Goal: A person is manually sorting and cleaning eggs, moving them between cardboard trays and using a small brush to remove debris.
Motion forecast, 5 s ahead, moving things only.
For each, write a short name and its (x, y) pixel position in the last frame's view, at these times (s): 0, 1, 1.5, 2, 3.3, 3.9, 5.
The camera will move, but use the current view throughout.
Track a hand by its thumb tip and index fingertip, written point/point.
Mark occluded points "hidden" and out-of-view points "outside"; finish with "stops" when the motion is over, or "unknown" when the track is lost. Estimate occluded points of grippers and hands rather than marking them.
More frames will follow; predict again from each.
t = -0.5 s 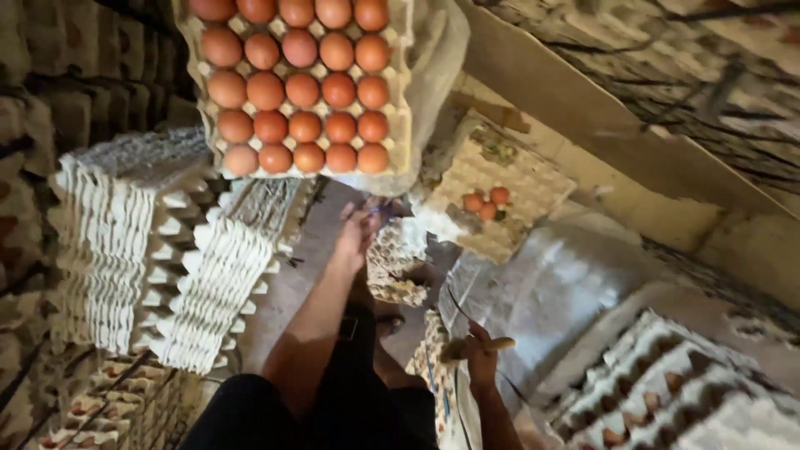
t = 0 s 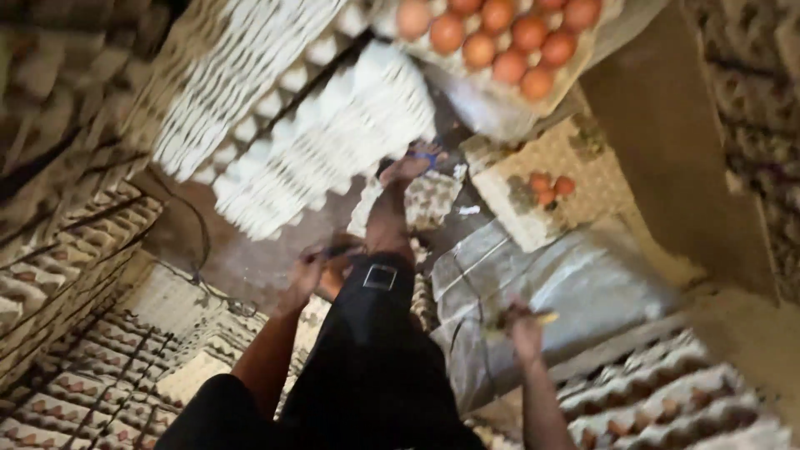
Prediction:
small wooden-handled brush: (518, 321) outside outside outside outside outside outside
left hand: (330, 251)/(325, 245) (293, 288)/(301, 269) (296, 292)/(300, 271) (420, 310)/(427, 300) outside/(426, 449) outside outside
right hand: (527, 312)/(528, 309) outside/(376, 449) outside outside outside outside outside

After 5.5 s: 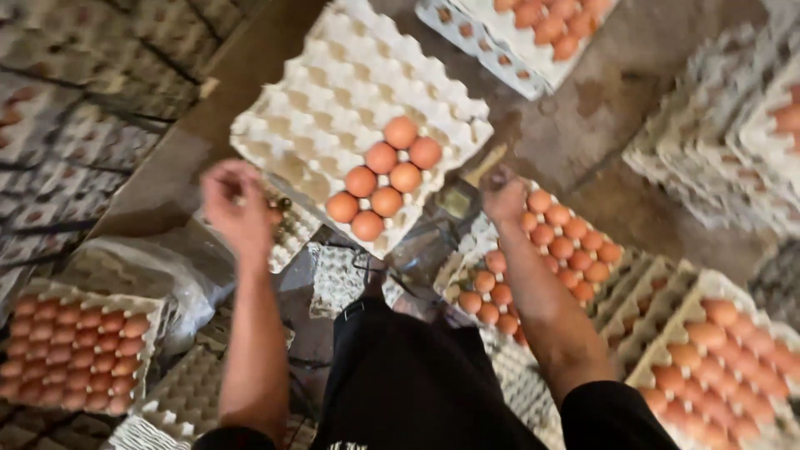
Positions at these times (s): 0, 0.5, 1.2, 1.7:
left hand: (243, 178)/(239, 171) (282, 104)/(258, 77) (295, 115)/(268, 99) (336, 124)/(309, 105)
right hand: (480, 184)/(496, 181) (469, 177)/(476, 166) (423, 194)/(438, 187) (557, 140)/(551, 136)

